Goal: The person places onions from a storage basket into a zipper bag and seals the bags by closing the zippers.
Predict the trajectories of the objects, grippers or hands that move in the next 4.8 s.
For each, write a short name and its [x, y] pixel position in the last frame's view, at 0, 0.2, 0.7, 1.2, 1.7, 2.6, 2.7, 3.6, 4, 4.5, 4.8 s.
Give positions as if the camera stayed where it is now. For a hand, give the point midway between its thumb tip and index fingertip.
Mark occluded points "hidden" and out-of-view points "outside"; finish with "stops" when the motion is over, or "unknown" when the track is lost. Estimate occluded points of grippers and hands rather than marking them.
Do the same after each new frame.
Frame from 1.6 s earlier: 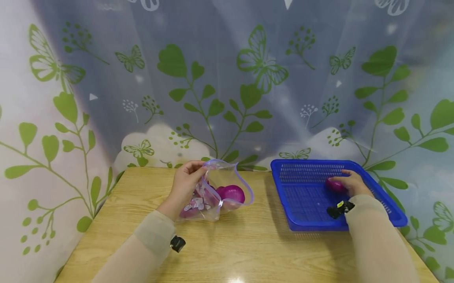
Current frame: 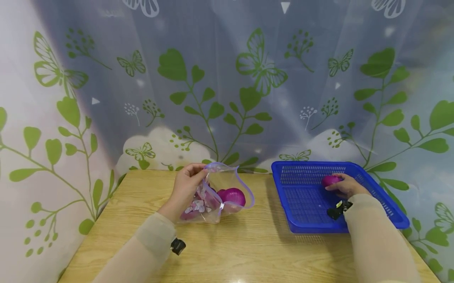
purple onion: [332, 182] [331, 181] [330, 175] [332, 167] [326, 160] [320, 155] [317, 154] [295, 152] [281, 155] [261, 164] [254, 167]
right hand: [325, 181] [324, 180] [322, 173] [322, 165] [317, 158] [310, 153] [308, 152] [287, 151] [274, 155] [256, 163] [249, 167]

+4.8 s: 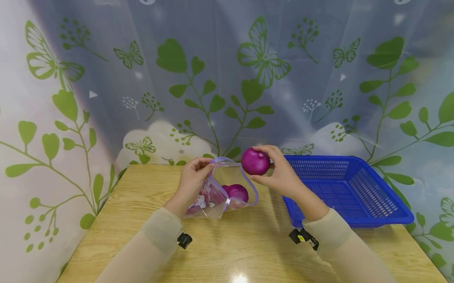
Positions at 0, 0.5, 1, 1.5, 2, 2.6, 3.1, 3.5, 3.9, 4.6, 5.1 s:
purple onion: [255, 162] [246, 169] [240, 172] [226, 175] [218, 174] stops
right hand: [250, 162] [241, 169] [235, 172] [234, 169] [239, 167] [242, 167] [244, 166] [247, 162] [246, 162] [242, 164] [240, 165]

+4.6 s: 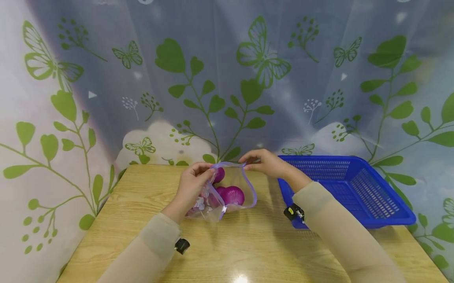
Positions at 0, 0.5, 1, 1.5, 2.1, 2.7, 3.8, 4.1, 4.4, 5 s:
patterned clear zipper bag: [219, 193] [219, 193] [220, 193] [216, 191] [216, 191] [212, 189] [217, 186] [219, 185] [220, 182] [225, 175]
left hand: [215, 167] [214, 168] [217, 178] [223, 198] [227, 209] [213, 201] [192, 186] [188, 183] [187, 178] [188, 163]
right hand: [241, 165] [240, 165] [240, 165] [240, 164] [240, 165] [240, 167] [256, 165] [262, 165] [265, 165] [270, 158]

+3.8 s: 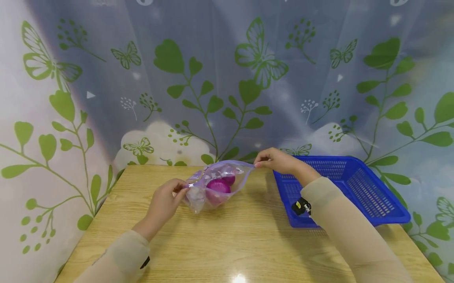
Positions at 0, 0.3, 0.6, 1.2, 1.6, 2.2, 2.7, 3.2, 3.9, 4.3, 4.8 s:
patterned clear zipper bag: [216, 186] [217, 185] [219, 182] [223, 175] [225, 177] [226, 182] [227, 184] [226, 185] [225, 188] stops
left hand: [190, 186] [186, 183] [186, 178] [186, 163] [187, 165] [193, 172] [196, 172] [199, 173] [201, 172] stops
right hand: [254, 165] [260, 165] [263, 165] [268, 158] [268, 161] [272, 170] [269, 173] [241, 169] [209, 167] [206, 169] [207, 171]

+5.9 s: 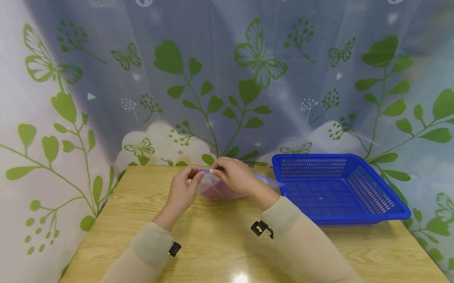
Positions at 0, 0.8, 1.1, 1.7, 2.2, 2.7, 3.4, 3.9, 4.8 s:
left hand: [205, 170] [197, 170] [193, 171] [191, 174] [189, 175] [188, 176] [185, 176] [185, 177] [191, 187]
right hand: [212, 171] [224, 171] [231, 172] [242, 174] [249, 175] [256, 175] [259, 175] [261, 175] [258, 191]

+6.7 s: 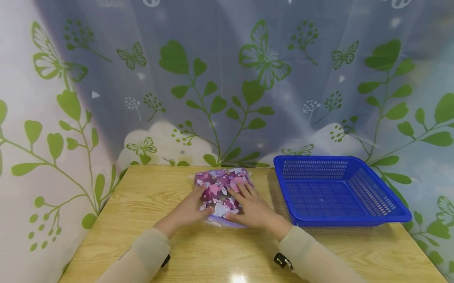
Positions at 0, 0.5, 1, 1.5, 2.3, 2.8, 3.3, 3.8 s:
left hand: [211, 193] [215, 191] [219, 188] [225, 192] stops

